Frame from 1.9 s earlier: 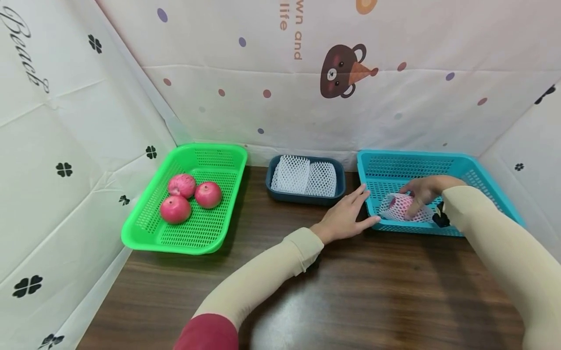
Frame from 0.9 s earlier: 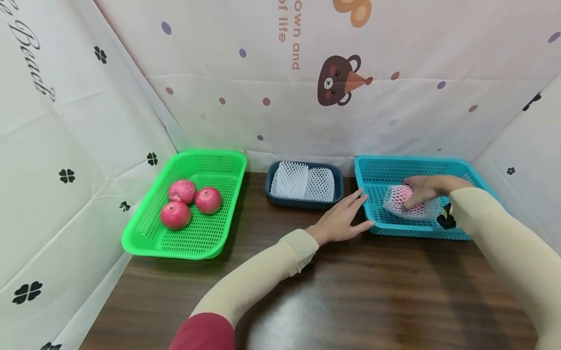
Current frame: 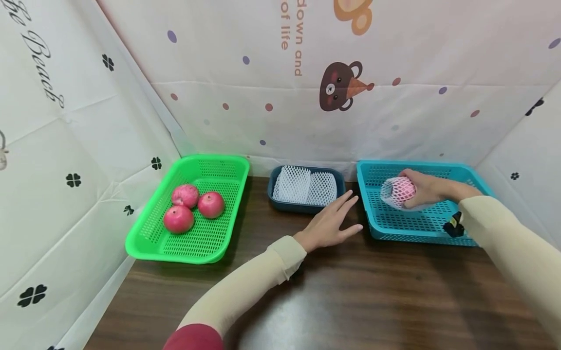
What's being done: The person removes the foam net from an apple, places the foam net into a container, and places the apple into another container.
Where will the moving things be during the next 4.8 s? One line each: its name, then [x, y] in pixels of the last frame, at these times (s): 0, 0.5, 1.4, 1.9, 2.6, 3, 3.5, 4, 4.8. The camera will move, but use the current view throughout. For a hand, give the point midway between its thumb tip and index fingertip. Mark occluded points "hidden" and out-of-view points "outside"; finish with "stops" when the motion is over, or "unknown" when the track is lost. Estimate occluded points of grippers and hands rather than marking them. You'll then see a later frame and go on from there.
red apple: [403, 192] [404, 189] [399, 188] [391, 188] [369, 193] [360, 197] [345, 202] [333, 208] [316, 222]
white foam net: [400, 193] [400, 190] [395, 189] [386, 189] [365, 194] [355, 198] [341, 203] [329, 209] [313, 223]
left hand: [363, 213] [353, 211] [327, 213] [314, 212] [301, 213] [296, 212] [294, 213] [289, 213] [285, 215]
right hand: [403, 192] [405, 189] [398, 188] [388, 189] [367, 194] [358, 199] [344, 204] [331, 209] [315, 224]

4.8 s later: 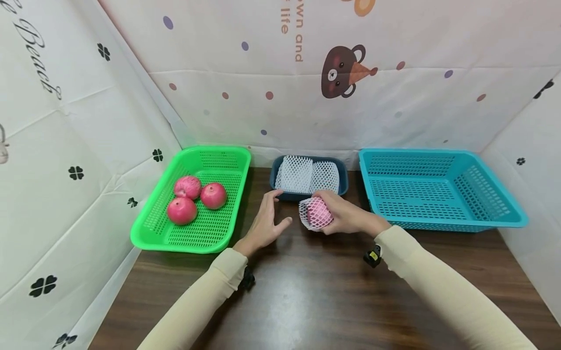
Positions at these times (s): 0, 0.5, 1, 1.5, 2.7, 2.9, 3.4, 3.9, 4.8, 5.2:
red apple: [319, 212] [314, 215] stops
white foam net: [316, 213] [310, 216] [306, 219] [306, 219] [308, 220] [309, 220] [313, 220] [315, 221] [321, 220] [321, 220]
left hand: [287, 205] [286, 207] [285, 208] [285, 208] [288, 217] [290, 220] [297, 223] [306, 222] [317, 222] [317, 221]
right hand: [318, 214] [312, 218] [308, 220] [308, 220] [312, 220] [316, 220] [326, 219] [330, 220] [339, 222] unknown

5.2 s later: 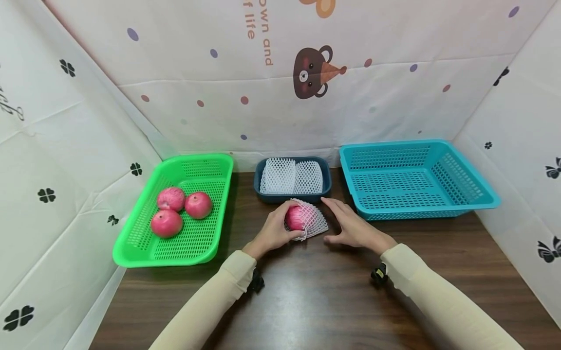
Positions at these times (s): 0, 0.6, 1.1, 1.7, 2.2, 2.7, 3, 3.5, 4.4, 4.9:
red apple: [299, 218] [296, 218] [287, 217] [278, 221] [272, 222] [268, 225] stops
white foam net: [308, 219] [306, 219] [301, 219] [294, 219] [289, 221] [287, 220] [288, 219] [296, 208] [299, 178] [304, 169]
left hand: [303, 220] [300, 220] [291, 219] [285, 220] [279, 223] [274, 226] stops

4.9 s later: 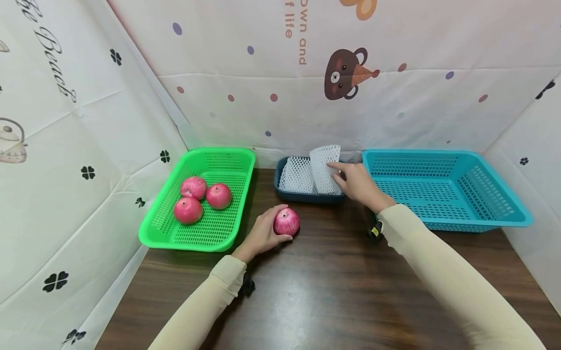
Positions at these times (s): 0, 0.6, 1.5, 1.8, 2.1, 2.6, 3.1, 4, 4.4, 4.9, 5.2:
red apple: [287, 223] [286, 223] [285, 223] [285, 223] [285, 222] [285, 222] [285, 222] [286, 220] [287, 221] [286, 215] [285, 210]
left hand: [291, 223] [291, 223] [290, 223] [290, 223] [291, 222] [291, 222] [290, 222] [290, 222] [290, 223] [288, 216] [288, 212]
right hand: [331, 169] [328, 167] [330, 177] [331, 178] [330, 175] [322, 171] [315, 177] [317, 179] [318, 178] [315, 184] [307, 191]

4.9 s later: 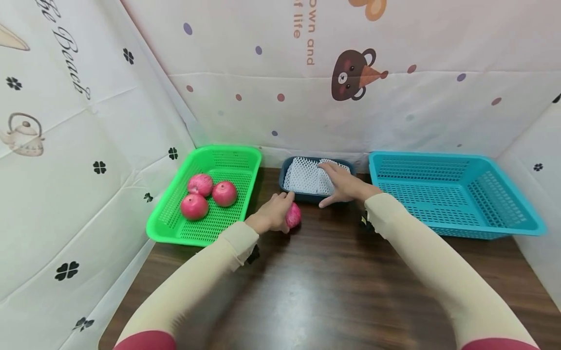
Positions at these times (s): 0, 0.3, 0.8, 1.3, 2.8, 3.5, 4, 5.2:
red apple: [290, 215] [289, 209] [286, 200] [275, 191] [226, 189] [212, 195] [206, 197] [220, 199]
left hand: [292, 216] [292, 212] [290, 202] [279, 193] [231, 190] [216, 195] [212, 198] [225, 201]
right hand: [320, 185] [312, 191] [301, 197] [291, 197] [261, 195] [248, 196] [243, 197] [243, 197]

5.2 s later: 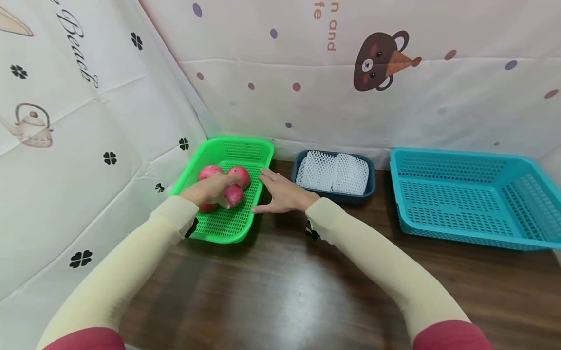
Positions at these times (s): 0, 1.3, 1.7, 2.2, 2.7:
left hand: [236, 196] [237, 200] [238, 199] [238, 188] [238, 167]

